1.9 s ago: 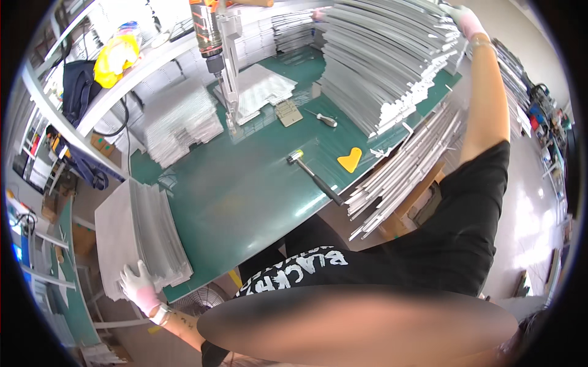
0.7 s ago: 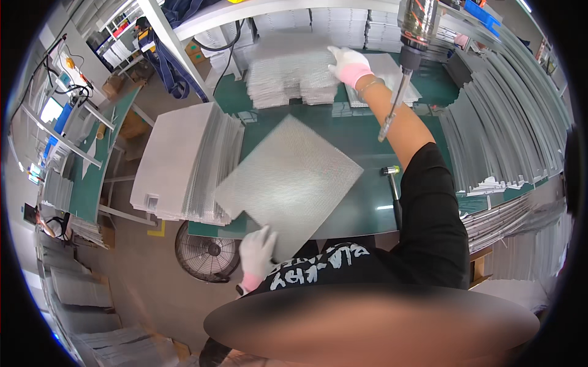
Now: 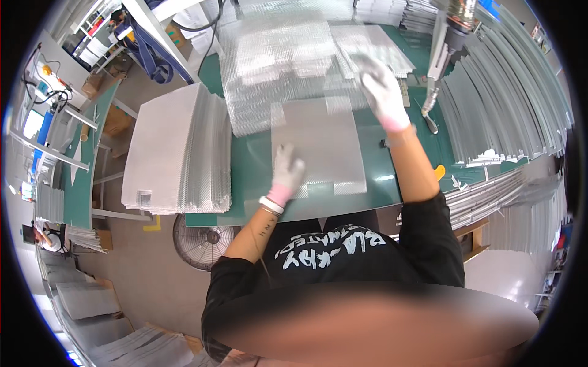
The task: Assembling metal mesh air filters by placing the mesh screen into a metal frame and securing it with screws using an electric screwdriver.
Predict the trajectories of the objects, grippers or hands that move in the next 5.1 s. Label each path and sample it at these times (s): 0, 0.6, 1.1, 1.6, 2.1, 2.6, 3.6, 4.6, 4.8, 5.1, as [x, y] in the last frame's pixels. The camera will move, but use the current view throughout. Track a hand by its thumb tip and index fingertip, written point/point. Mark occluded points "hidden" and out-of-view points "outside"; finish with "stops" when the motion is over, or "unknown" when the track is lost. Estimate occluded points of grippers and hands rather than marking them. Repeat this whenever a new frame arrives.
notched shiny mesh sheet: [287, 81] [316, 140] [317, 141] [318, 139] [318, 142] [311, 143] hidden hidden hidden hidden
notched expanded metal mesh sheet: [369, 46] [369, 46] [369, 46] [369, 46] [367, 48] [326, 69] [321, 141] [320, 164] stops
olive plastic latch: hidden hidden hidden hidden hidden hidden hidden [404, 114] [349, 206] [334, 227]
left hand: [304, 162]/[290, 144] [291, 178]/[273, 160] [291, 180]/[273, 162] [288, 180]/[277, 153] [284, 182]/[270, 155] [318, 173]/[317, 153] [300, 176]/[282, 151] [304, 221]/[309, 226] [302, 215]/[310, 219] [304, 218]/[312, 217]
right hand: [363, 76]/[359, 55] [360, 172]/[361, 155] [358, 174]/[360, 157] [363, 171]/[367, 154] [357, 66]/[376, 55] [336, 154]/[371, 111] [359, 174]/[367, 156] [399, 114]/[405, 111] [353, 205]/[353, 199] [338, 229]/[331, 225]

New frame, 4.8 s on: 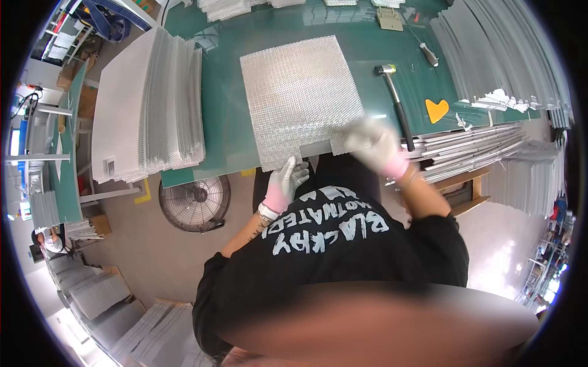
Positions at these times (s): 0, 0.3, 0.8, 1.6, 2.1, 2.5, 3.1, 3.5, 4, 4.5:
notched expanded metal mesh sheet: [301, 99] [305, 101] [305, 105] [307, 106] [326, 116] [327, 123] [321, 88] stops
olive plastic latch: [344, 139] [328, 169] [321, 165] [318, 166] [354, 175] [357, 179] [327, 132] stops
aluminum frame strip: hidden hidden hidden hidden hidden hidden [428, 183] [400, 160] [341, 182] [327, 217]
left hand: [290, 157]/[300, 162] [292, 160]/[302, 159] [296, 166]/[304, 164] [311, 202]/[316, 188] [348, 158]/[356, 129] [347, 165]/[358, 144] [338, 185]/[351, 175] [330, 165]/[344, 153] [165, 187]/[191, 183] [197, 180]/[221, 180]
right hand: [349, 141]/[347, 133] [332, 171]/[324, 167] [326, 164]/[319, 165] [331, 159]/[324, 162] [361, 164]/[349, 162] [356, 160]/[352, 158] [403, 186]/[399, 180] [340, 203]/[333, 191] [469, 159]/[466, 154] [475, 159]/[466, 151]

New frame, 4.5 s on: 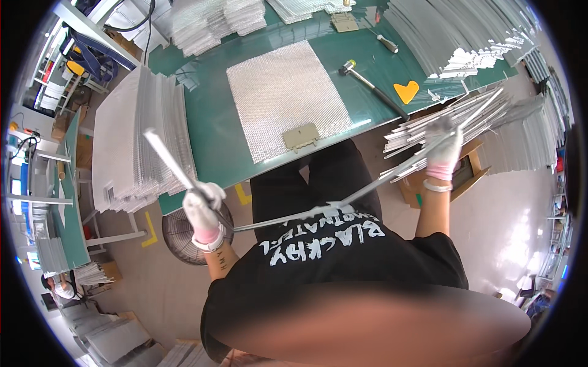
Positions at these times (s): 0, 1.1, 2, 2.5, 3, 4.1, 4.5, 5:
notched expanded metal mesh sheet: [287, 99] [287, 99] [267, 75] [263, 73] [266, 79] [196, 10] outside [231, 16]
olive plastic latch: [300, 137] [300, 137] [270, 112] [268, 109] [278, 113] [236, 108] [238, 42] [258, 91]
aluminum frame strip: [317, 212] [329, 214] [353, 184] [353, 188] [359, 174] [302, 171] [271, 131] [272, 130]
left hand: [187, 195]/[211, 195] [242, 90]/[239, 86] [314, 102]/[318, 99] [307, 92]/[311, 89] [294, 132]/[303, 120] [161, 155]/[148, 132] [174, 83]/[161, 68] [208, 114]/[198, 100]
right hand: [456, 123]/[444, 119] [333, 89]/[334, 80] [335, 127]/[331, 107] [331, 131]/[329, 111] [312, 89]/[316, 94] [331, 66]/[328, 54] [319, 23]/[330, 29] [322, 72]/[317, 60]

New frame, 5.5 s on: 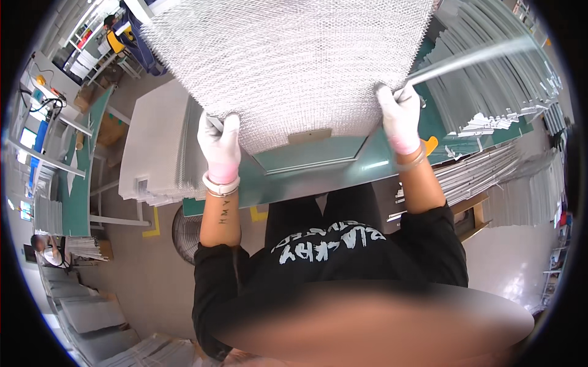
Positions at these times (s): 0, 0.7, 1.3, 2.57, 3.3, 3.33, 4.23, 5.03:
notched expanded metal mesh sheet: [294, 69] [300, 91] [305, 122] [333, 215] [313, 118] [312, 119] [309, 120] [292, 135]
olive plastic latch: [310, 136] [309, 150] [311, 161] hidden [320, 142] [317, 143] [316, 152] [300, 162]
aluminum frame strip: [311, 166] [311, 164] [313, 165] [354, 147] [324, 143] [323, 144] [321, 155] [302, 164]
left hand: [231, 118]/[223, 104] [238, 146]/[230, 125] [246, 157]/[238, 132] [327, 173]/[337, 163] [239, 145]/[236, 127] [235, 139]/[230, 125] [236, 121]/[226, 109] [246, 128]/[235, 115]
right hand: [377, 86]/[380, 83] [371, 111]/[370, 97] [372, 122]/[368, 103] [441, 207]/[407, 195] [382, 86]/[376, 87] [378, 84]/[372, 83] [376, 94]/[365, 59] [316, 103]/[268, 96]

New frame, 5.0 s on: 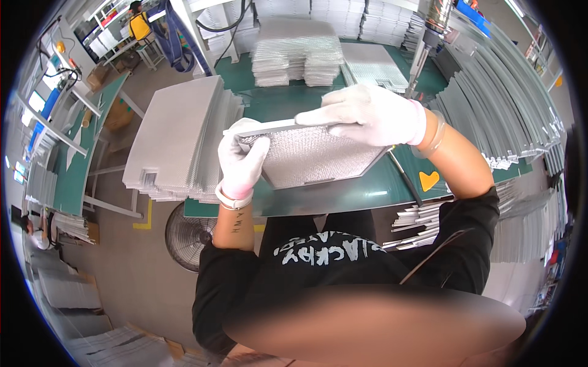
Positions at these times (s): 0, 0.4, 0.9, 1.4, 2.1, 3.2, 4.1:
notched expanded metal mesh sheet: [314, 154] [308, 148] [303, 148] [307, 147] [298, 123] [319, 126] [318, 127]
olive plastic latch: [318, 181] [312, 183] [309, 182] [313, 182] hidden [278, 120] [277, 121]
aluminum frame strip: [320, 183] [314, 184] [310, 185] [314, 185] [259, 118] [271, 117] [270, 117]
black-handled mallet: [402, 174] [402, 174] [402, 174] [402, 174] [426, 162] [464, 175] [427, 155]
left hand: [270, 140]/[261, 126] [270, 121]/[239, 107] [250, 122]/[232, 106] [257, 127]/[241, 110] [384, 144]/[400, 129] [382, 139]/[396, 107] [386, 140]/[394, 111]
right hand: [342, 128]/[302, 115] [338, 121]/[301, 105] [338, 119]/[299, 105] [358, 122]/[339, 96] [428, 179]/[429, 161] [449, 182]/[467, 156] [438, 178]/[436, 149]

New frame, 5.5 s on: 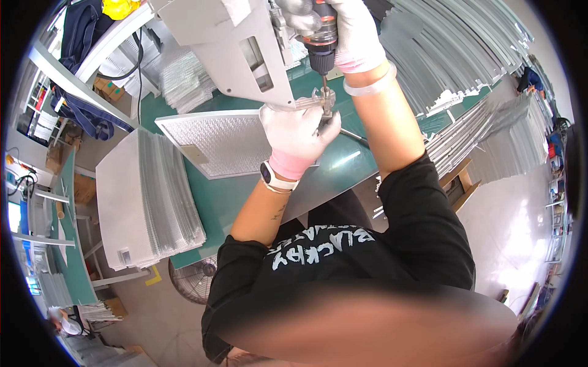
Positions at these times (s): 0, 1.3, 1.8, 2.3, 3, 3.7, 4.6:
olive plastic latch: [194, 154] [198, 140] [198, 140] [195, 142] [196, 147] stops
aluminum frame strip: [186, 154] [189, 140] [189, 141] [187, 143] [187, 148] stops
electric screwdriver with screw feeder: [318, 35] [354, 7] [355, 59] [366, 50] [362, 68] [383, 39] [377, 10]
left hand: [329, 114]/[326, 105] [331, 130]/[326, 106] [314, 125]/[319, 110] [316, 128]/[320, 111] [317, 138]/[323, 116] [320, 134]/[324, 113] [334, 124]/[326, 117]
right hand: outside outside [402, 58]/outside outside [384, 13]/[354, 17] outside outside

